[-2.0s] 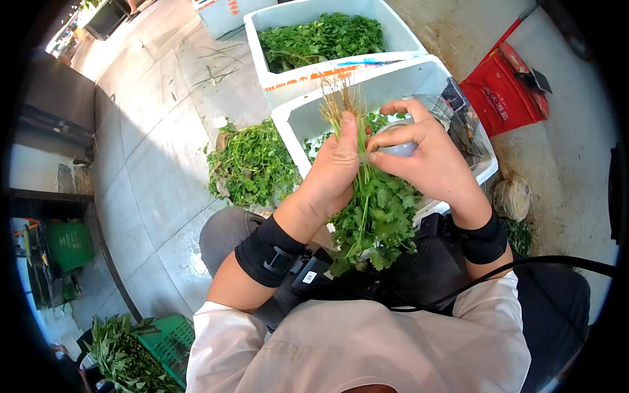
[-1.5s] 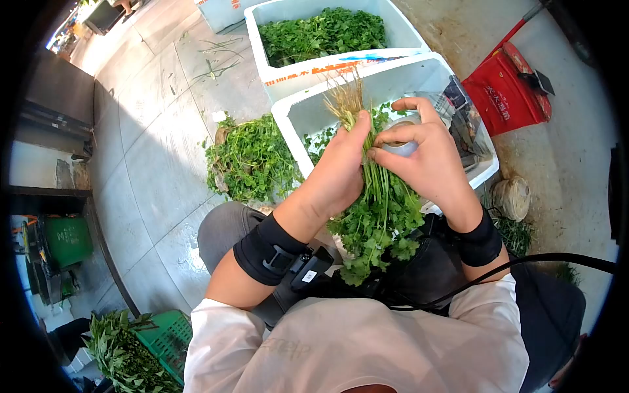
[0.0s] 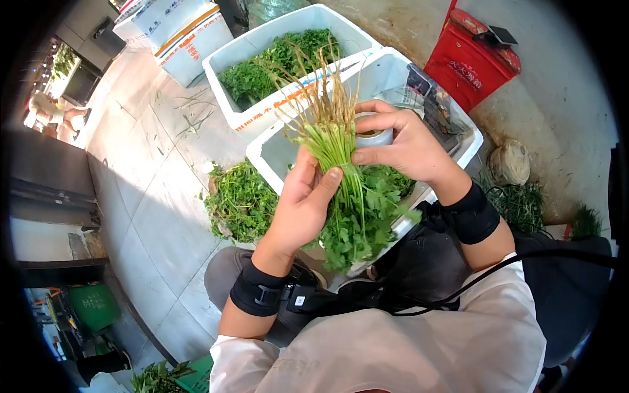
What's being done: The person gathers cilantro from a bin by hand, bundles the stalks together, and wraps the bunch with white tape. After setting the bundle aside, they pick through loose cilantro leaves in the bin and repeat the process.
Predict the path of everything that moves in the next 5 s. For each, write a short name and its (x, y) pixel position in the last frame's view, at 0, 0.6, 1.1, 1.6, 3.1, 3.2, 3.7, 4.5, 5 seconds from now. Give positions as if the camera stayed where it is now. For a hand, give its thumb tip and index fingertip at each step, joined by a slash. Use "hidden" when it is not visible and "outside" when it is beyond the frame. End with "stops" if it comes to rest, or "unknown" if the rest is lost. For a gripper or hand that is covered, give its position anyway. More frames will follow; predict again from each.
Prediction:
cilantro bunch with roots: (344, 177) (348, 183) (345, 173) (348, 178) (355, 184) (356, 181) (346, 175) (360, 170) (351, 177)
left hand: (339, 169)/(339, 134) (335, 165)/(334, 134) (332, 160)/(337, 138) (330, 158)/(337, 139) (343, 177)/(345, 152) (346, 180)/(347, 161) (346, 170)/(337, 139) (347, 171)/(339, 145) (347, 169)/(336, 135)
right hand: (356, 160)/(348, 129) (363, 161)/(351, 141) (359, 158)/(348, 138) (363, 161)/(351, 132) (365, 158)/(357, 127) (366, 160)/(357, 133) (350, 160)/(347, 128) (361, 156)/(359, 121) (363, 152)/(368, 127)

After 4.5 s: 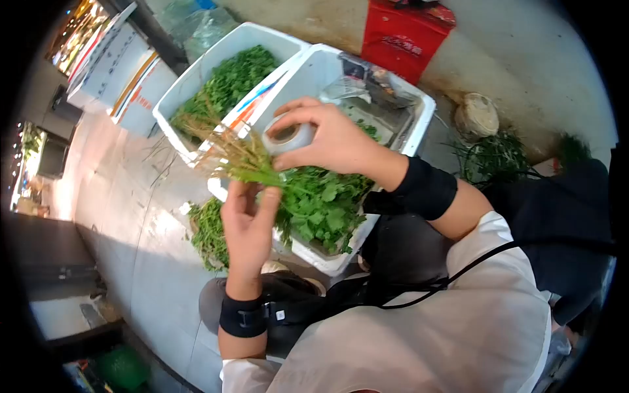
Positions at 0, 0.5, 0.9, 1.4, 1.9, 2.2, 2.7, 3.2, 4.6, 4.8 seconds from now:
cilantro bunch with roots: (281, 184) (273, 193) (276, 183) (284, 192) (270, 188) (280, 194) (279, 187) (283, 200) (268, 190) (271, 188)
white tape roll: (288, 139) (273, 143) (278, 141) (280, 143) (274, 145) (275, 141) (275, 142) (275, 146) (273, 143) (274, 136)

